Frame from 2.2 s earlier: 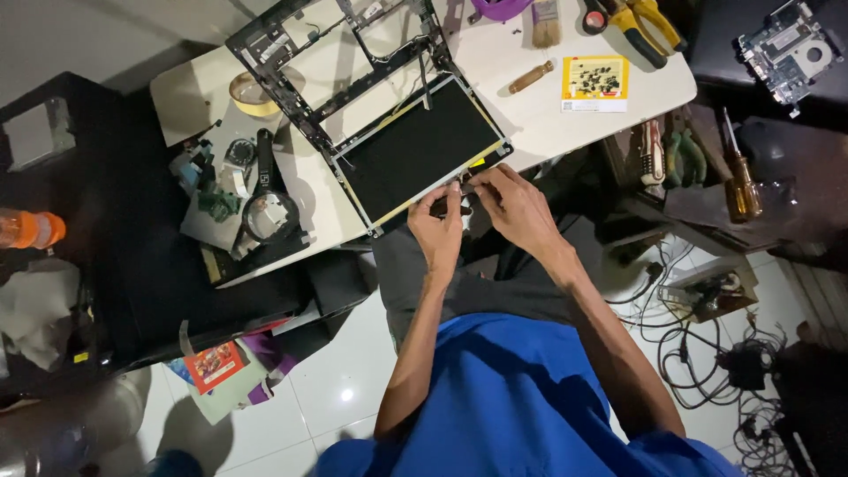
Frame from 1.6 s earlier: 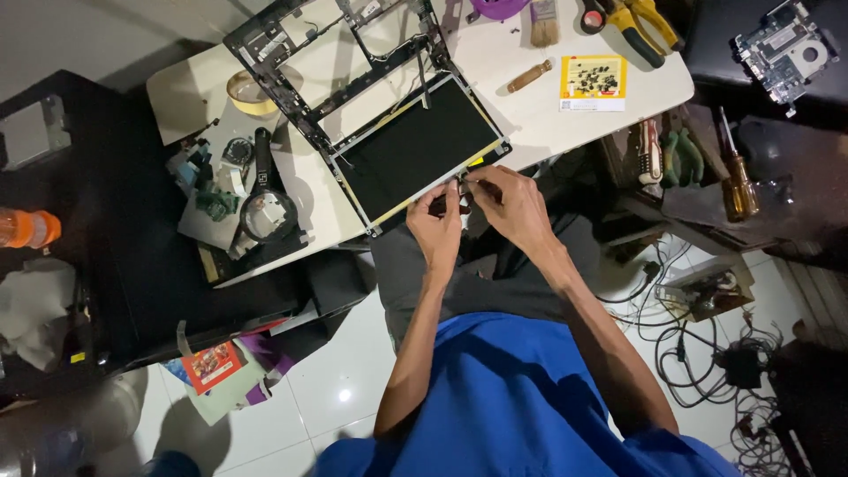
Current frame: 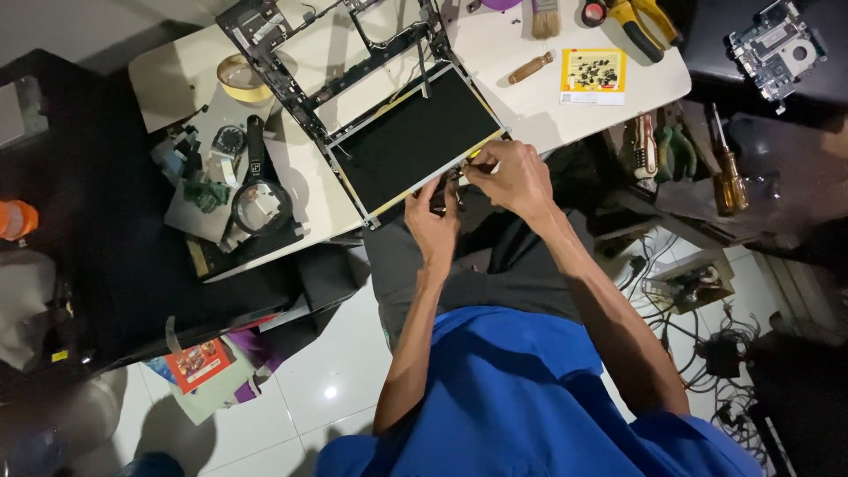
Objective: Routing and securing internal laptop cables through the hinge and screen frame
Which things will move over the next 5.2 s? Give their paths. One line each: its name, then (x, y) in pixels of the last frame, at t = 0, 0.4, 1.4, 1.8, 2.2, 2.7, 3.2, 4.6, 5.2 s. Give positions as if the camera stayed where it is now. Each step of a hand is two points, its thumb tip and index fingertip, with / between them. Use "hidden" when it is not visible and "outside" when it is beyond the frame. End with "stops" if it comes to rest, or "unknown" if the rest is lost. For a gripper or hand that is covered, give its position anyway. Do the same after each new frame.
left hand: (449, 188)/(440, 170) (450, 190)/(441, 172) (454, 185)/(447, 173) (455, 184)/(450, 176) (453, 183)/(451, 174) (455, 183)/(452, 173) stops

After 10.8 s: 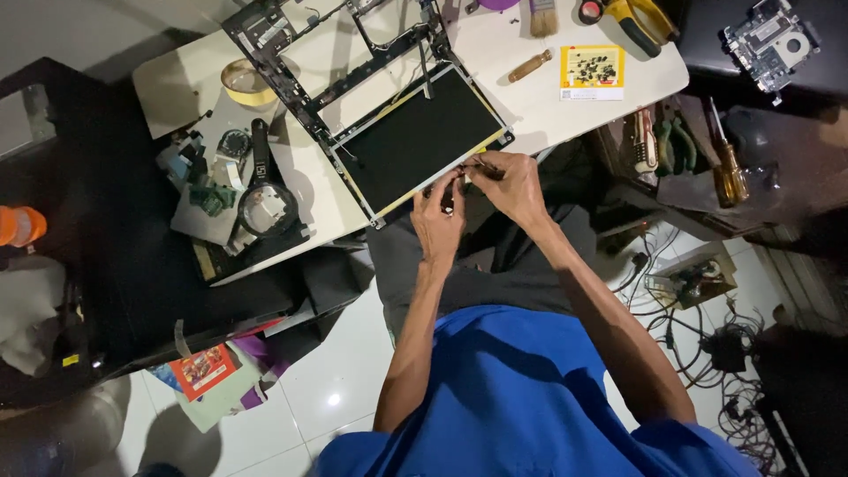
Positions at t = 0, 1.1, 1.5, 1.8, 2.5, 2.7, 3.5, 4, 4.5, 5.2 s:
right hand: (474, 171)/(470, 161) (467, 180)/(469, 168) (469, 178)/(471, 166) (467, 176)/(473, 168) (471, 179)/(473, 166) (472, 178)/(472, 167) (477, 170)/(472, 159) (469, 168)/(473, 169) stops

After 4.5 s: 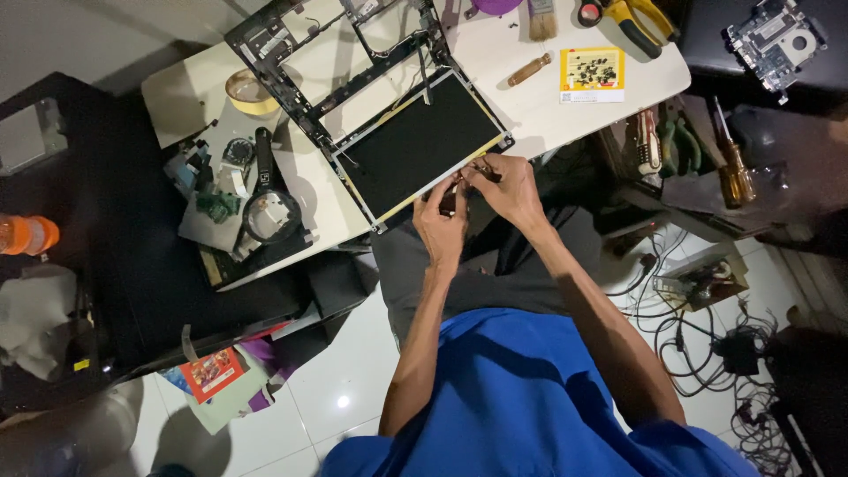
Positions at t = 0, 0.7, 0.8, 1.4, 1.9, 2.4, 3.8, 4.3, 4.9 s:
right hand: (468, 171)/(479, 184) (471, 169)/(474, 181) (471, 172)/(476, 182) (467, 176)/(475, 172) (468, 181)/(480, 176) (476, 189)/(474, 181) (478, 187)/(471, 178) (471, 173)/(485, 186) (469, 167)/(493, 186)

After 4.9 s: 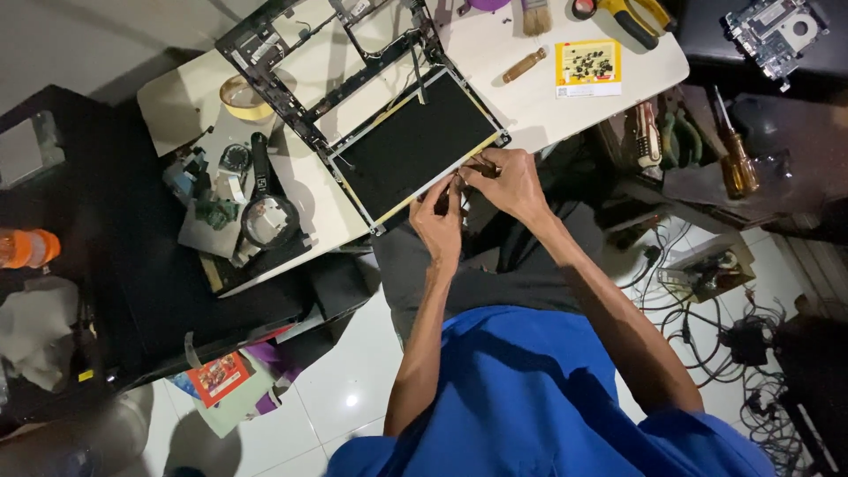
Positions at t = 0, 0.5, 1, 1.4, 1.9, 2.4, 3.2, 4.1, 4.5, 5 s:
thin metal tweezers: (482, 164) (483, 160) (479, 161) (478, 162) (479, 161) (478, 165) (482, 164) (474, 183) (475, 182) (473, 189)
right hand: (462, 165)/(486, 184) (466, 165)/(478, 179) (468, 167)/(487, 181) (469, 172)/(479, 177) (469, 171)/(478, 177) (472, 173)/(477, 174) (471, 174)/(478, 174) (469, 186)/(468, 183) (467, 181)/(470, 180) (475, 190)/(470, 185)

